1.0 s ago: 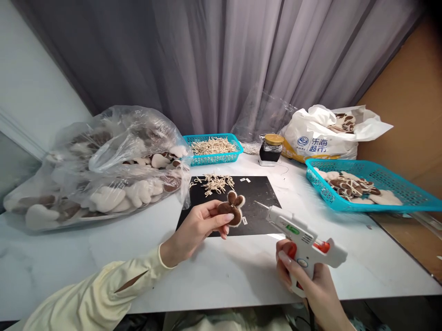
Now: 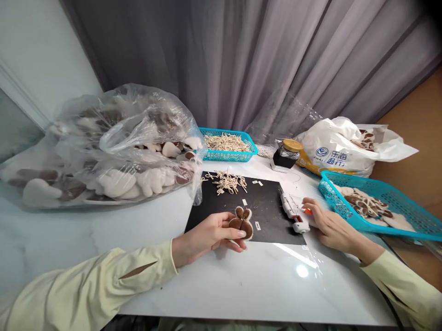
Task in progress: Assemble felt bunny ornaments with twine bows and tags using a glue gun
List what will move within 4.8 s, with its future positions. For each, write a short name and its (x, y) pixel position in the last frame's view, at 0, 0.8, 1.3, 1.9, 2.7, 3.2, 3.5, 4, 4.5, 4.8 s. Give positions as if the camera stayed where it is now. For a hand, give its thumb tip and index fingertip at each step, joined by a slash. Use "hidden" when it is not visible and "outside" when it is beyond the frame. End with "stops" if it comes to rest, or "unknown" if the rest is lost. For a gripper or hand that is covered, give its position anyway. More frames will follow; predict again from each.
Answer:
brown felt bunny ornament: (241, 225) (245, 242) (241, 220) (234, 202) (226, 197) (223, 196) (225, 198) (228, 203) (239, 218) (239, 218)
twine bow: hidden hidden (270, 215) (265, 195) (243, 209) (243, 209) (243, 209) (246, 208) (239, 212) (239, 211)
left hand: (247, 233)/(249, 225) (248, 257)/(252, 243) (246, 230)/(249, 221) (242, 210)/(242, 205) (233, 201)/(232, 198) (232, 201)/(231, 198) (233, 203)/(233, 201) (238, 209)/(237, 206) (248, 225)/(248, 222) (248, 226)/(247, 221)
right hand: (324, 230)/(302, 211) (235, 194)/(235, 199) (278, 213)/(276, 215) (268, 193)/(267, 194) (284, 249)/(283, 259) (250, 217)/(250, 217) (254, 211)/(249, 211) (254, 210)/(250, 214) (255, 218)/(245, 218) (259, 218)/(245, 214)

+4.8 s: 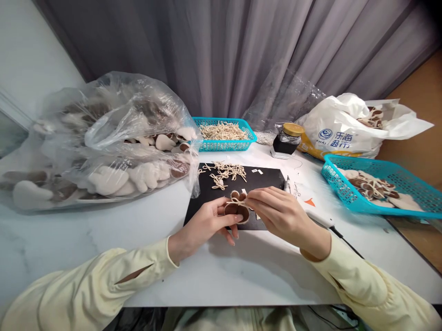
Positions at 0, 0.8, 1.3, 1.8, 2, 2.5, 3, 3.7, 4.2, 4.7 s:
white hot glue gun: (297, 196) (297, 196) (297, 196) (297, 196) (297, 196) (297, 196) (297, 196) (296, 199) (347, 246) (301, 246)
twine bow: (236, 202) (238, 202) (239, 200) (238, 201) (236, 201) (240, 206) (240, 205) (245, 205) (240, 199) (240, 200)
twine bow: (256, 209) (256, 209) (256, 209) (243, 181) (230, 178) (230, 178) (230, 178) hidden hidden hidden
left hand: (246, 217)/(245, 212) (241, 204)/(244, 207) (241, 203)/(242, 207) (238, 204)/(241, 207) (235, 202)/(238, 206) (239, 208)/(246, 212) (241, 210)/(246, 211) (248, 217)/(251, 217) (243, 210)/(243, 213) (244, 211)/(246, 212)
right hand: (257, 208)/(242, 205) (256, 210)/(243, 208) (261, 197)/(252, 196) (254, 182)/(248, 186) (246, 176)/(240, 181) (243, 207)/(238, 199) (247, 205)/(242, 201) (319, 218)/(306, 200) (325, 259)/(312, 241) (293, 273)/(277, 261)

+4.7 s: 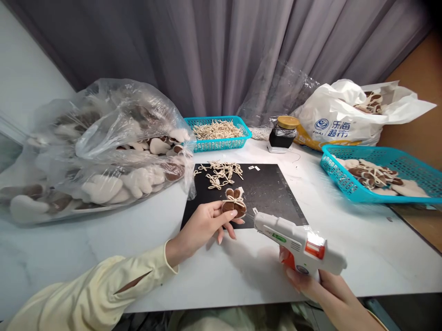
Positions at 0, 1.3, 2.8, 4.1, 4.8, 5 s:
brown felt bunny ornament: (234, 204) (235, 204) (225, 196) (224, 199) stops
white hot glue gun: (298, 244) (294, 244) (308, 212) (295, 194) stops
twine bow: (235, 200) (235, 200) (226, 192) (224, 195) stops
small white tag: (257, 168) (257, 168) (257, 168) (257, 168) (248, 171) (252, 175)
left hand: (239, 211)/(242, 212) (239, 211)/(243, 212) (231, 204)/(236, 204) (228, 203)/(233, 205) stops
right hand: (292, 271)/(276, 259) (287, 263)/(277, 265) (301, 229)/(298, 235) (261, 168)/(262, 172) (260, 172)/(261, 177) (259, 174)/(258, 179)

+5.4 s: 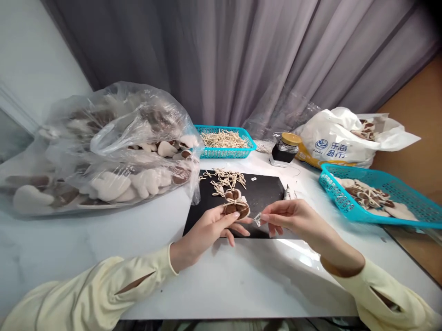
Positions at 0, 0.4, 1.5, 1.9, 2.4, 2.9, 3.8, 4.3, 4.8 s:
brown felt bunny ornament: (236, 205) (241, 208) (238, 206) (238, 206) (240, 211) (240, 211) (242, 211) (243, 212) (253, 209)
twine bow: (236, 202) (240, 205) (236, 202) (236, 201) (240, 208) (240, 208) (241, 209) (242, 209) (250, 205)
small white tag: (258, 219) (254, 218) (250, 216) (251, 212) (252, 222) (248, 219) (251, 220) (251, 220) (258, 216)
left hand: (242, 213)/(246, 212) (247, 216)/(252, 213) (245, 213)/(249, 206) (244, 213)/(248, 207) (248, 218)/(248, 209) (247, 219)/(247, 209) (247, 217)/(248, 208) (251, 218)/(252, 212) (248, 215)/(248, 205)
right hand: (260, 216)/(259, 223) (254, 216)/(254, 218) (252, 215)/(248, 219) (255, 211)/(249, 213) (256, 224)/(260, 218) (254, 221)/(257, 216) (252, 223)/(258, 218) (252, 221)/(253, 222) (258, 218)/(261, 221)

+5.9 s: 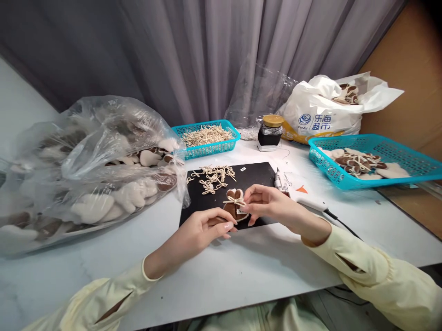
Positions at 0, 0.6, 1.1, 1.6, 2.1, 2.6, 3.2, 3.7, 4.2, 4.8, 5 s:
brown felt bunny ornament: (235, 205) (233, 210) (241, 201) (368, 163) stops
small white tag: (240, 211) (239, 214) (248, 206) hidden hidden hidden hidden hidden hidden hidden hidden
left hand: (234, 225)/(237, 226) (233, 228)/(235, 230) (232, 223)/(238, 228) (238, 229)/(235, 238) (243, 247)/(234, 253) (244, 266)/(233, 270) (241, 257)/(231, 258) (241, 260)/(232, 263) (240, 254)/(232, 257) (238, 243)/(239, 245) (239, 233)/(231, 235)
right hand: (241, 208)/(247, 203) (242, 209)/(242, 205) (248, 204)/(252, 196) (368, 161)/(372, 161) (233, 255)/(238, 253) (257, 253)/(237, 270) (243, 253)/(239, 267) (239, 257)/(245, 274) (241, 253)/(245, 269) (249, 228)/(256, 248) (238, 243)/(232, 237)

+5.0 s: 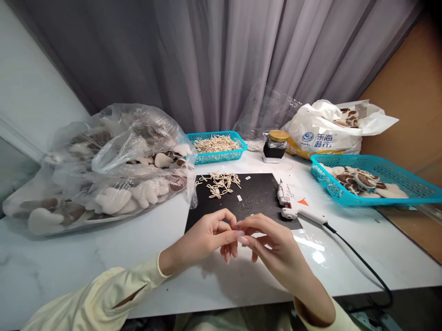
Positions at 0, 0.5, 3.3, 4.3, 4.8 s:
left hand: (245, 231)/(237, 233) (245, 229)/(235, 236) (183, 211)/(187, 210) (215, 223)/(219, 232) (227, 227)/(227, 236)
right hand: (244, 239)/(238, 234) (247, 238)/(246, 240) (350, 223)/(352, 235) (247, 204)/(246, 189) (238, 228)/(232, 235)

